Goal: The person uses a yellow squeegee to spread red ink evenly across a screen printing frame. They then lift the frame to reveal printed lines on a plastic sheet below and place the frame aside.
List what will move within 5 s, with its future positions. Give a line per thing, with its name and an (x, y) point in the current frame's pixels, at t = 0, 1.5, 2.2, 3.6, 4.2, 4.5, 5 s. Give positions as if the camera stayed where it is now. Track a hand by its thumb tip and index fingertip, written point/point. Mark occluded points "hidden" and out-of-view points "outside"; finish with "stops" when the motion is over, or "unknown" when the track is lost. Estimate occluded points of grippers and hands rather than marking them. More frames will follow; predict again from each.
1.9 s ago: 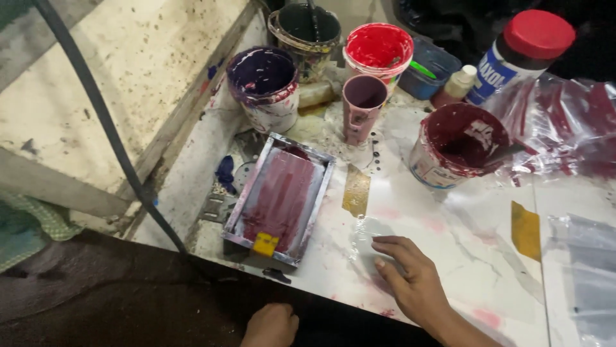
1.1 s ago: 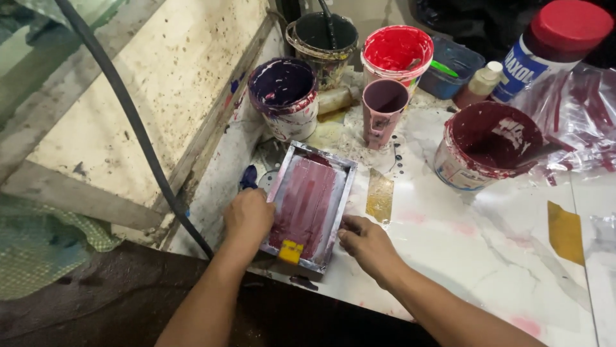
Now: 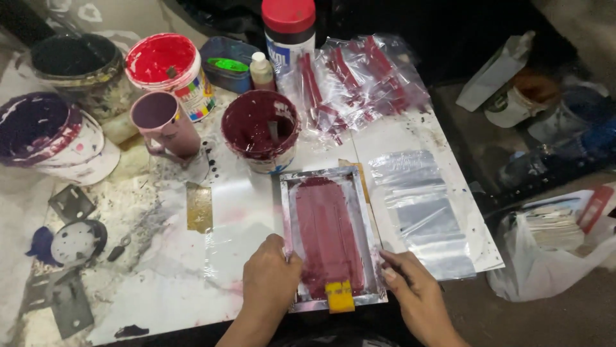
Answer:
right hand: (386, 269)/(379, 249) (392, 293)/(390, 267) (390, 300)/(386, 272) stops

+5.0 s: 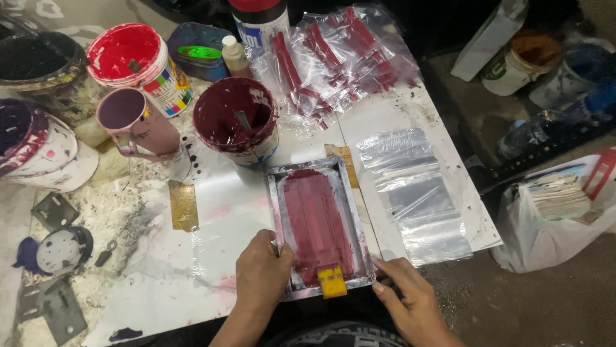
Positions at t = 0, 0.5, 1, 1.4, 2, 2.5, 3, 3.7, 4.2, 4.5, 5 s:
metal screen printing frame with red ink: (319, 228) (317, 229) (318, 228) (319, 226) (316, 225) (315, 226) (318, 228) (315, 228) (315, 231) (314, 229) (306, 234)
left hand: (284, 247)/(278, 246) (286, 246)/(271, 230) (255, 239)/(276, 225) (258, 244)/(273, 233) (274, 229)/(270, 225) (275, 229)/(272, 225) (278, 232)/(274, 222) (297, 279)/(278, 211) (297, 304)/(276, 211) stops
right hand: (377, 287)/(375, 257) (375, 286)/(373, 259) (378, 281)/(371, 261) (378, 282)/(372, 261) (366, 276)/(372, 263) (363, 277)/(370, 267) (366, 278)/(373, 267) (364, 272)/(372, 271) (364, 270)/(374, 272) (364, 271)/(374, 271) (332, 303)/(327, 282)

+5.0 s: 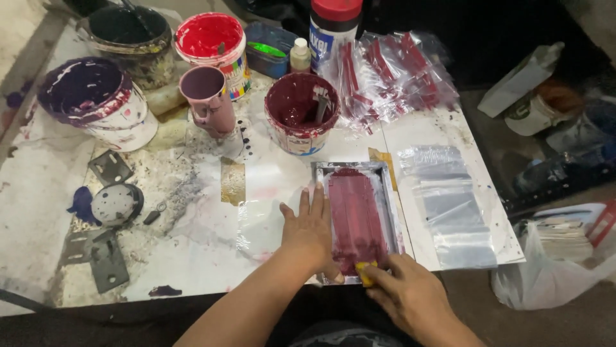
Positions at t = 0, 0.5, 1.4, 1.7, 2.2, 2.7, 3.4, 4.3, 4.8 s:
yellow squeegee: (366, 273) (369, 239) (369, 217) (361, 185) (357, 206) (354, 190) (364, 255) (357, 204) (357, 193)
right hand: (370, 290)/(367, 270) (372, 246)/(370, 244) (372, 214)/(366, 217) (365, 188)/(362, 183) (365, 215)/(362, 215) (361, 191)/(362, 193) (379, 261)/(365, 251) (367, 209)/(357, 206) (361, 189)/(358, 189)

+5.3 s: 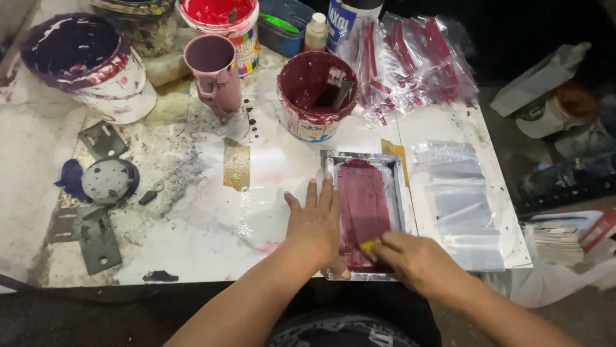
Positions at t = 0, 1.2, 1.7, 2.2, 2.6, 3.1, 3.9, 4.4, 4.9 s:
yellow squeegee: (371, 249) (375, 235) (355, 189) (369, 182) (364, 224) (371, 190) (362, 164) (356, 173) (374, 236)
right hand: (375, 256)/(371, 248) (381, 235)/(377, 231) (357, 190)/(359, 190) (375, 186)/(372, 180) (377, 232)/(368, 222) (376, 195)/(376, 192) (371, 165)/(368, 165) (360, 178)/(359, 173) (377, 234)/(372, 231)

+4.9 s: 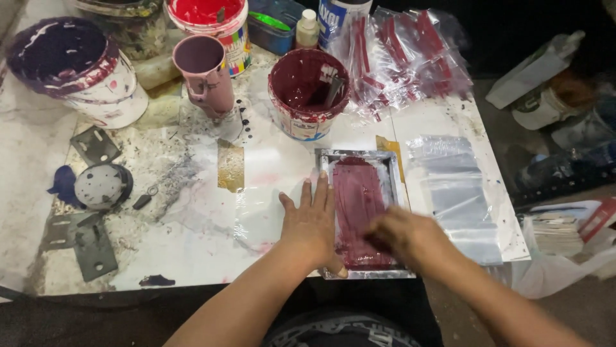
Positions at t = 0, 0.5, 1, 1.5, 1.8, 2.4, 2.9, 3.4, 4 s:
metal screen printing frame with red ink: (363, 212) (365, 212) (365, 212) (365, 212) (365, 214) (367, 215) (366, 217) (366, 220) (339, 217)
yellow squeegee: (372, 234) (366, 195) (376, 224) (363, 208) (372, 261) (428, 251) stops
left hand: (344, 278)/(335, 188) (345, 278)/(334, 187) (347, 278)/(334, 191) (348, 277)/(334, 191) (345, 278)/(335, 187) (345, 251)/(334, 186) (336, 207)/(317, 199) (332, 213)/(322, 217) (298, 214)/(287, 221)
right hand: (375, 232)/(370, 229) (373, 211)/(363, 197) (385, 222)/(377, 218) (368, 216)/(366, 213) (377, 274)/(371, 267) (425, 232)/(422, 225) (412, 210)/(416, 215) stops

